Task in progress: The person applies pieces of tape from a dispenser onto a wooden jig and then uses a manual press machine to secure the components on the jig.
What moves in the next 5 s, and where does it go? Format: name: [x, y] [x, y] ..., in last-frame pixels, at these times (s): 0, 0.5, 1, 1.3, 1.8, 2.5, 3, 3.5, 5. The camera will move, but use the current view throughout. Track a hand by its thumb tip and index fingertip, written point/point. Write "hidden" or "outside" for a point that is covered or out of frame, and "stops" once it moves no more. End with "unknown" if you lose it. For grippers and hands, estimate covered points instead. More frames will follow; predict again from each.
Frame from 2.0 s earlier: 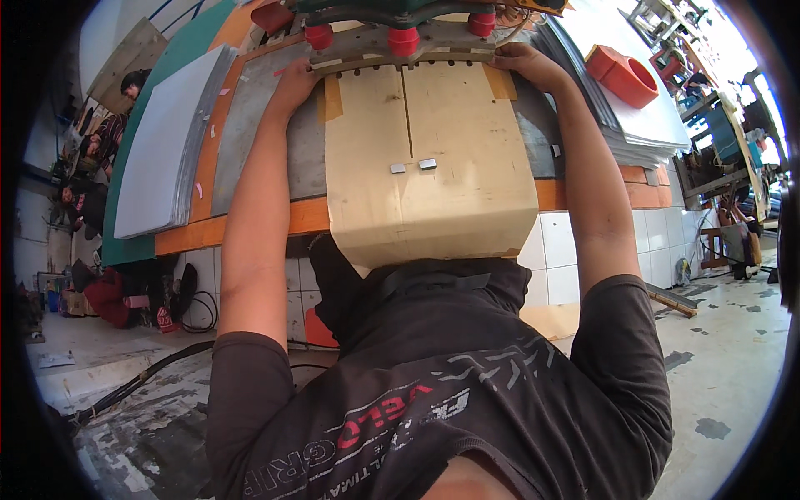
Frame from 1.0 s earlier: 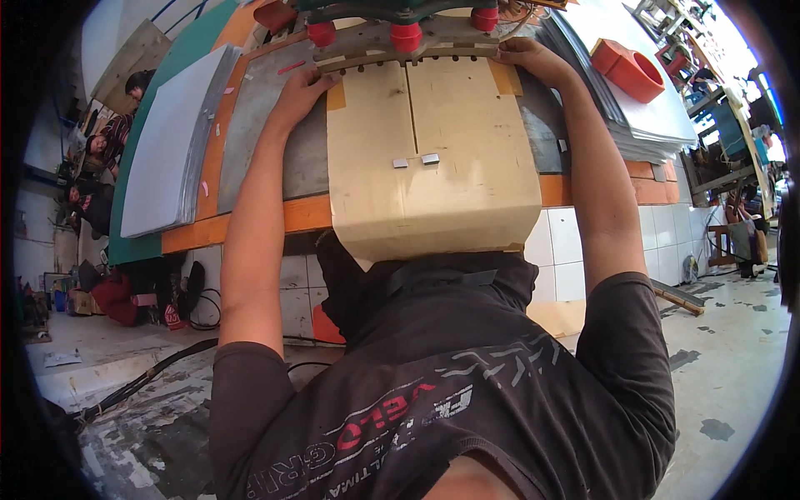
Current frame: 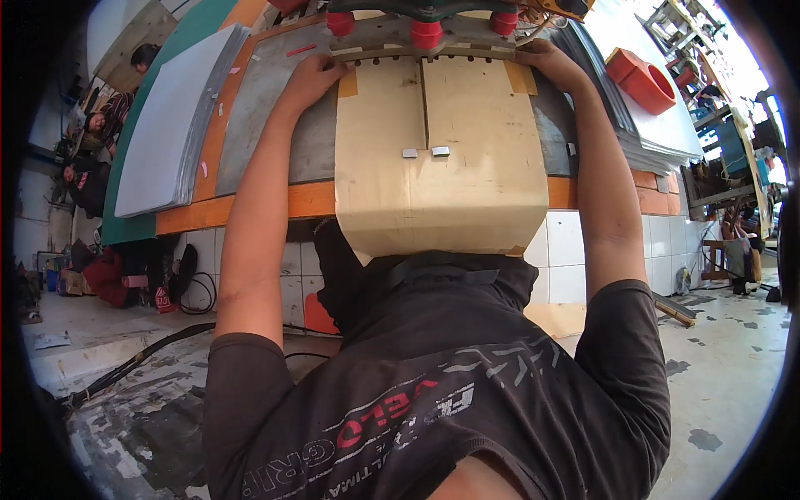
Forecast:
left hand: [349, 62]/[342, 63] [349, 64]/[343, 64] [350, 63]/[344, 65] [351, 63]/[345, 65] [349, 64]/[341, 65] [350, 63]/[341, 66] [351, 63]/[340, 65] [349, 64]/[337, 67] [340, 101]/[338, 79]
right hand: [508, 53]/[507, 46] [509, 54]/[509, 45] [511, 54]/[511, 46] [511, 54]/[509, 46] [509, 55]/[508, 46] [509, 55]/[510, 47] [509, 68]/[522, 50] [480, 75]/[510, 52] [484, 98]/[521, 69]

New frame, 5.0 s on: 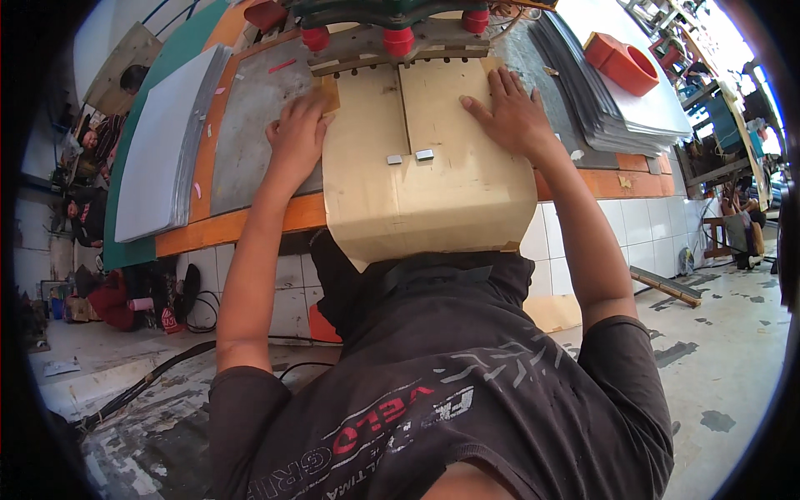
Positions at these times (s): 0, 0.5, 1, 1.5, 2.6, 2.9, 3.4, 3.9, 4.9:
red tape dispenser: [622, 64] [622, 64] [622, 64] [622, 64] [624, 67] [658, 98] [495, 294] [510, 317] [532, 259]
left hand: [323, 113]/[320, 91] [338, 132]/[327, 102] [334, 132]/[325, 103] [337, 135]/[330, 103] [342, 140]/[340, 115] [327, 131]/[320, 120] [443, 273]/[456, 288] [458, 298]/[457, 312] [487, 261]/[463, 268]
right hand: [465, 97]/[500, 64] [464, 93]/[501, 64] [462, 71]/[490, 47] [476, 117]/[506, 85] [636, 77]/[640, 63] [662, 125]/[658, 113] [527, 310]/[531, 289] [534, 339]/[550, 307] [528, 287]/[559, 264]

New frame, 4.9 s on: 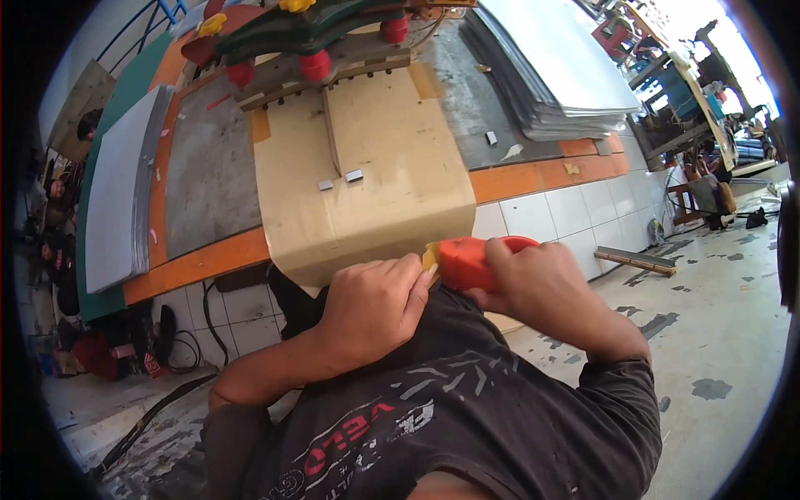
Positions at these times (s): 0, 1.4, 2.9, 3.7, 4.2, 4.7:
red tape dispenser: [478, 264] [579, 64] stops
piece of brown tape: [430, 260] [382, 289] [218, 156] [250, 123] [254, 121] [259, 118]
left hand: [426, 274]/[403, 284] [374, 286]/[352, 288] [211, 147]/[213, 155] [243, 108]/[240, 119] [246, 104]/[245, 112] [259, 106]/[249, 110]
right hand: [478, 292]/[509, 264] [404, 290]/[408, 272] [305, 212]/[287, 179] [277, 154]/[279, 121] stops

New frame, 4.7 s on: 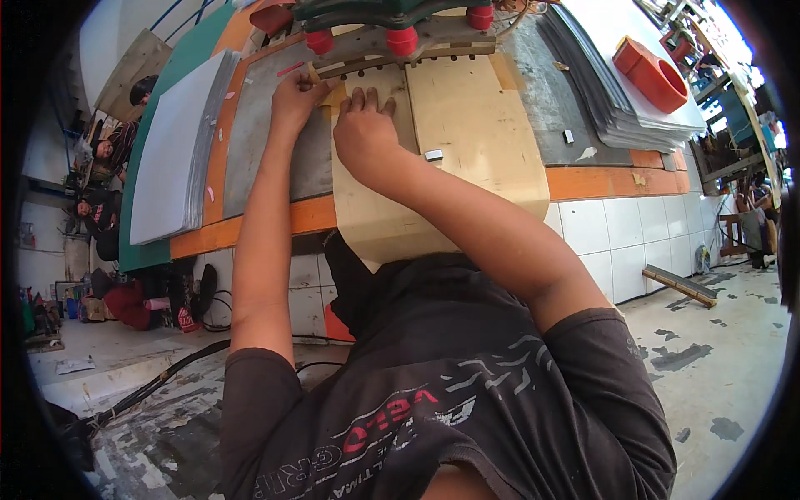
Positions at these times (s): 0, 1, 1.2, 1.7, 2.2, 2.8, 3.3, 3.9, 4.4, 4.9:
left hand: [330, 79]/[318, 82] [315, 82]/[311, 89] [320, 80]/[313, 89] [327, 76]/[313, 85] [337, 80]/[313, 85] [335, 78]/[302, 73] [337, 78]/[309, 67] [337, 87]/[332, 81] [334, 80]/[334, 76] [337, 83]/[336, 76]
right hand: [346, 129]/[352, 94] [344, 128]/[350, 94] [343, 129]/[349, 95] [344, 128]/[349, 93] [343, 130]/[349, 94] [339, 124]/[343, 91] [341, 131]/[334, 98] [337, 134]/[335, 95] [341, 132]/[336, 96] [342, 142]/[342, 108]

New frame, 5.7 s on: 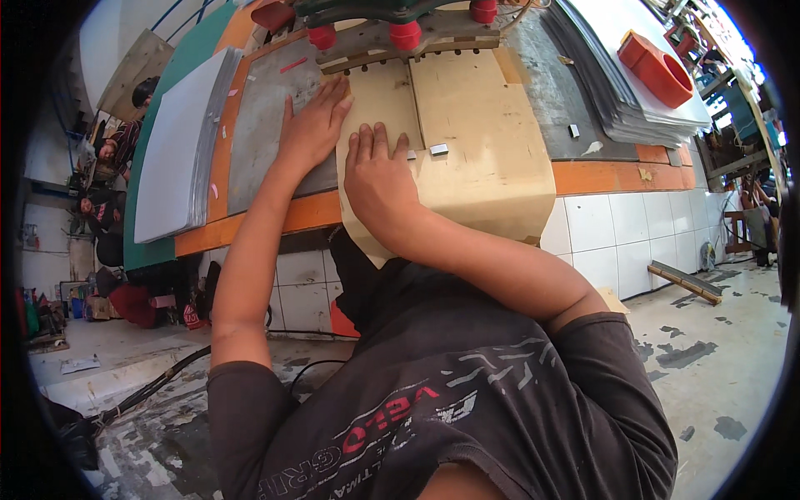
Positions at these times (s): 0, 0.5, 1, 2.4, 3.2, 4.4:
left hand: [345, 100]/[341, 79] [347, 86]/[343, 73] [343, 126]/[345, 96] [346, 69]/[340, 50] [352, 88]/[342, 74] [355, 118]/[338, 91]
right hand: [361, 166]/[360, 131] [360, 169]/[358, 132] [360, 167]/[359, 130] [360, 167]/[359, 131] [496, 105]/[514, 73] [506, 38]/[511, 27]

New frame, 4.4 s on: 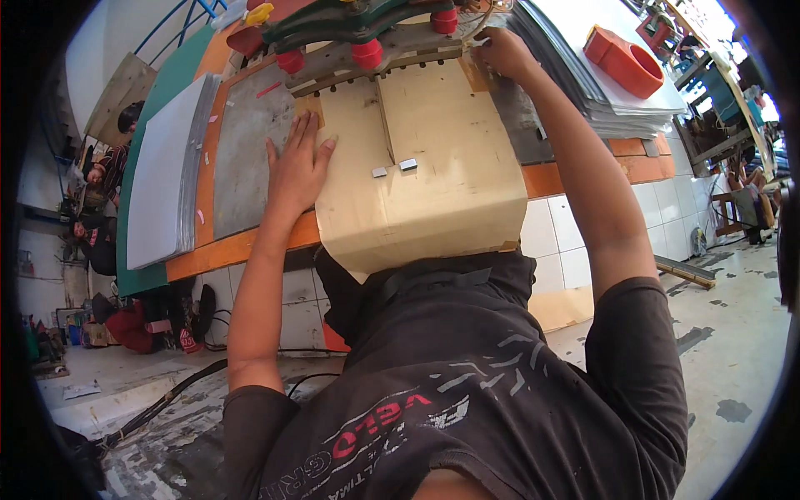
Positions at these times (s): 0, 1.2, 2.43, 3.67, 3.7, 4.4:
left hand: [329, 139]/[312, 112] [326, 139]/[308, 114] [324, 82]/[321, 62] [326, 85]/[318, 61] [326, 85]/[317, 61] [312, 93]/[305, 76]
right hand: [474, 46]/[478, 34] [466, 47]/[452, 37] [453, 49]/[446, 32] [448, 49]/[442, 19] [448, 50]/[442, 20] [445, 55]/[442, 23]

